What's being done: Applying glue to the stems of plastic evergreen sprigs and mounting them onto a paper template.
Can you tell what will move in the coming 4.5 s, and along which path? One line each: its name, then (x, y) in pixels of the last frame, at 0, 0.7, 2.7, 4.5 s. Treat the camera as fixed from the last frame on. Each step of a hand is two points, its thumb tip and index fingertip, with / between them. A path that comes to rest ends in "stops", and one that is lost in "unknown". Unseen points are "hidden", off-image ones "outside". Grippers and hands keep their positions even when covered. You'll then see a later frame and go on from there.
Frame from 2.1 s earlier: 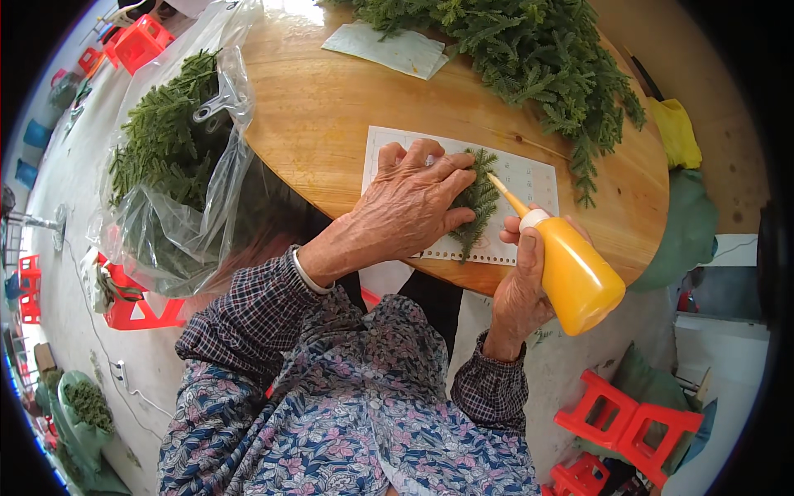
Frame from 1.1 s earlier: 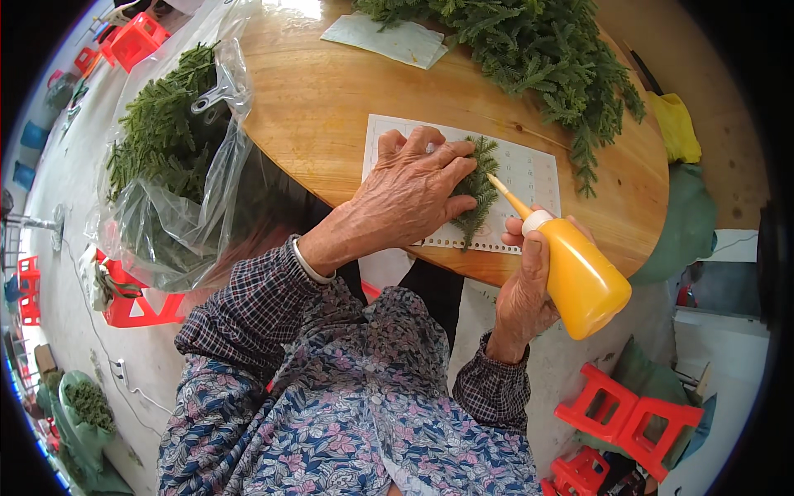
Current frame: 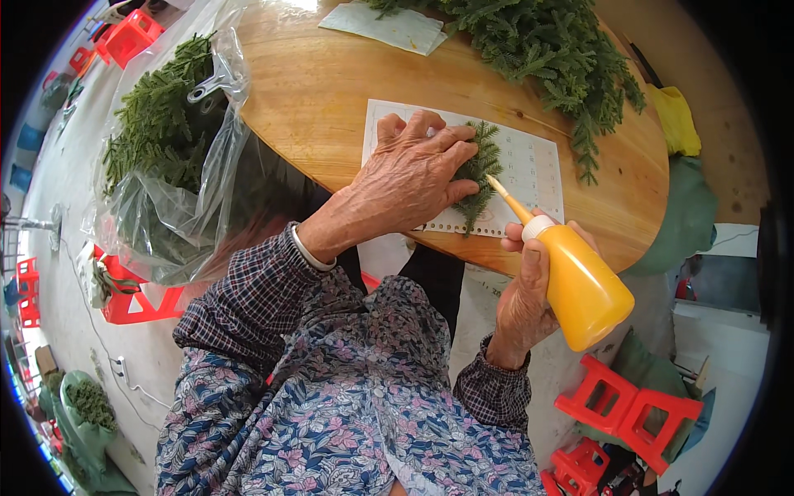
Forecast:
yellow glue squeeze bottle: (581, 281) (574, 295) (558, 348) (553, 385)
plastic evergreen sprig: (480, 174) (480, 174) (484, 179) (488, 190)
left hand: (470, 188)/(466, 152) (472, 192)/(466, 153) (469, 203)/(470, 157) (475, 209)/(475, 164)
right hand: (518, 240)/(573, 223) (524, 251)/(570, 233) (516, 314)/(567, 289) (520, 360)/(566, 332)

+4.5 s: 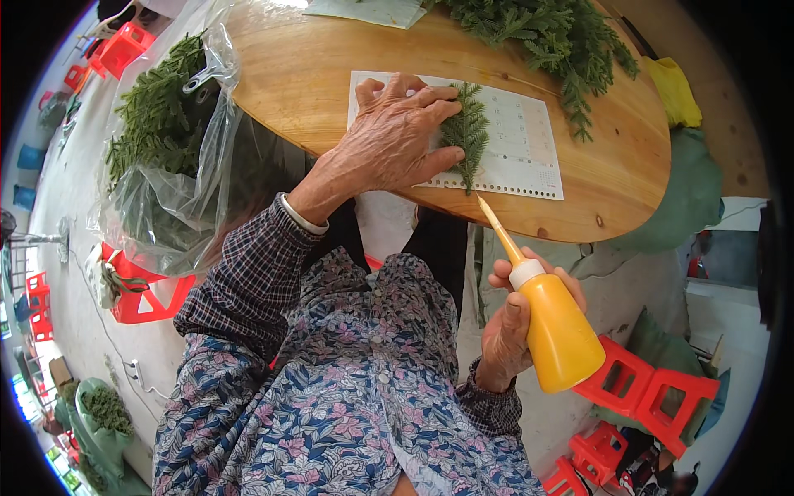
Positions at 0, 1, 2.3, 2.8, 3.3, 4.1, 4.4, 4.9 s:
yellow glue squeeze bottle: (557, 327) (601, 273) (596, 232) (594, 233) (595, 233) (599, 239) stops
plastic evergreen sprig: (466, 134) (152, 24) hidden hidden hidden hidden hidden hidden
plastic evergreen sprig: hidden hidden (426, 35) (409, 73) (432, 47) (469, 11) (450, 88) (449, 121)
left hand: (455, 153)/(452, 111) (156, 41)/(141, 39) (424, 58)/(394, 77) (394, 86)/(395, 77) (426, 74)/(441, 70) (431, 28)/outside (456, 121)/(454, 70) (439, 142)/(433, 106)
right hand: (515, 298)/(565, 266) (583, 242)/(599, 220) (559, 196)/(589, 184) (556, 197)/(588, 186) (567, 198)/(589, 186) (576, 203)/(593, 192) stops

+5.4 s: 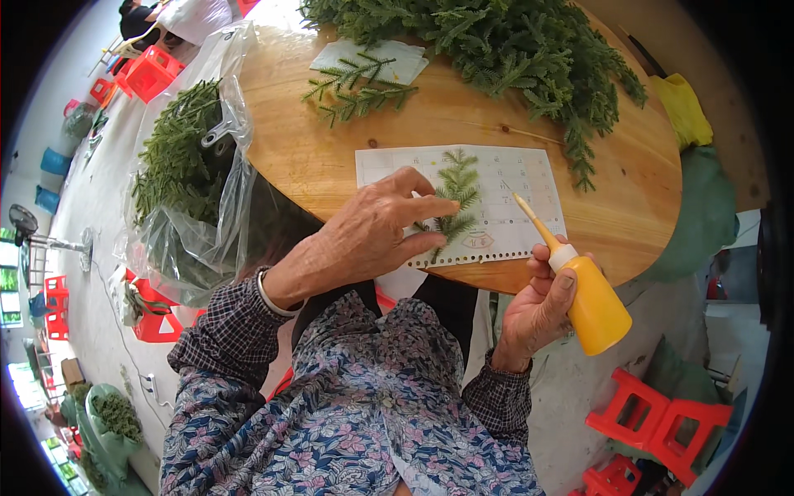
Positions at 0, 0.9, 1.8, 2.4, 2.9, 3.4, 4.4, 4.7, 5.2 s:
yellow glue squeeze bottle: (592, 303) (592, 302) (594, 299) (587, 264) (569, 245) (556, 244) (550, 252) (547, 250) (556, 258)
left hand: (434, 232)/(436, 211) (458, 223)/(460, 197) (443, 223)/(455, 191) (442, 220)/(454, 182) stops
right hand: (564, 272)/(591, 253) (565, 273)/(592, 255) (572, 273)/(590, 251) (535, 231)/(571, 207) (506, 213)/(549, 188) (499, 213)/(537, 184) (492, 219)/(533, 192) (492, 217)/(532, 192) (498, 225)/(539, 198)

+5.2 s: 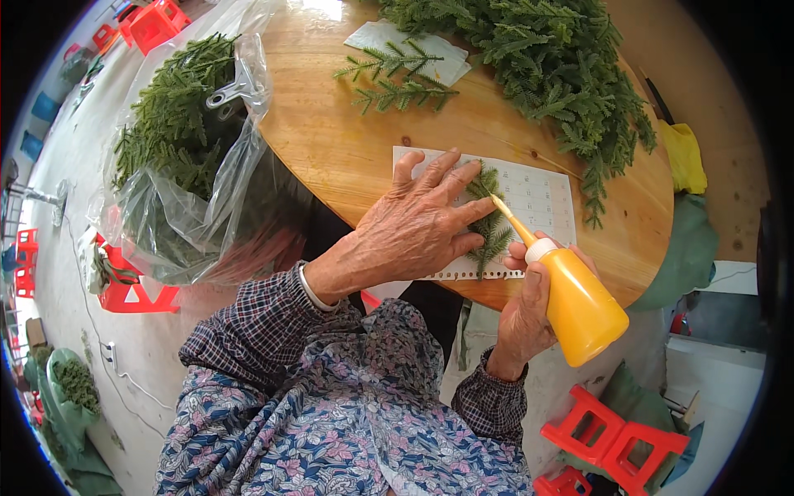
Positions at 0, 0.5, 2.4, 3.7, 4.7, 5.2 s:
yellow glue squeeze bottle: (579, 303) (584, 303) (578, 325) (565, 337) (542, 355) (539, 345)
left hand: (474, 239)/(485, 207) (471, 241)/(468, 210) unknown
right hand: (534, 262)/(573, 244) (526, 261)/(575, 246) (535, 280)/(577, 264) (514, 285)/(567, 278) (497, 306)/(556, 294) (496, 299)/(551, 286)

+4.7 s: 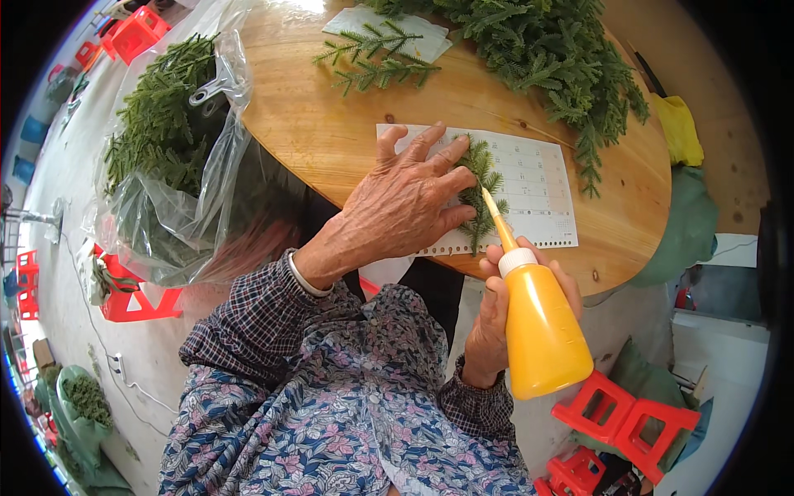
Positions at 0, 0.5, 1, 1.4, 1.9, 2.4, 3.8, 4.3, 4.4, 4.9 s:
yellow glue squeeze bottle: (543, 325) (540, 315) (543, 323) (548, 318) (550, 321) (552, 330) (564, 343) (565, 349) (566, 350) (566, 359)
right hand: (492, 275)/(554, 259) (491, 269)/(548, 251) (493, 274)/(551, 257) (498, 270)/(554, 255) (501, 273)/(557, 258) (502, 281)/(558, 264) (522, 298)/(575, 280) (521, 305)/(573, 286) (521, 305)/(574, 285) (523, 316)/(574, 297)

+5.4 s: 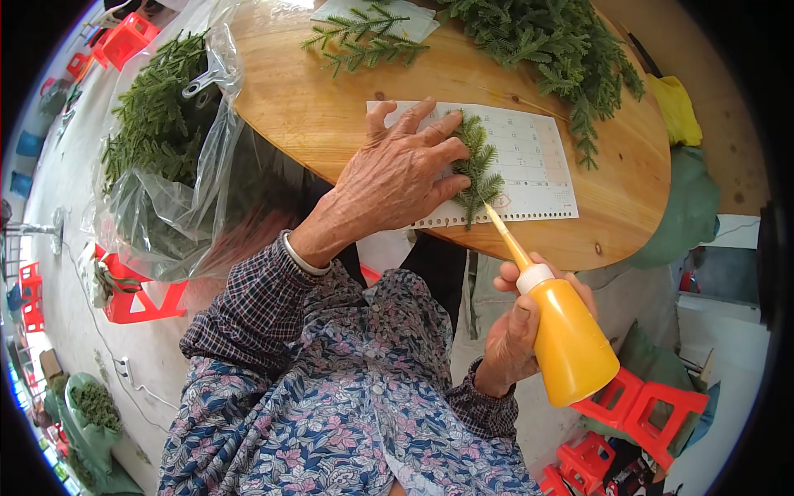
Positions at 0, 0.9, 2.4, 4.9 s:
yellow glue squeeze bottle: (568, 336) (579, 316) (562, 342) (546, 368)
right hand: (523, 296)/(574, 270) (534, 269)/(586, 257) (513, 304)/(568, 280) (499, 331)/(557, 307)

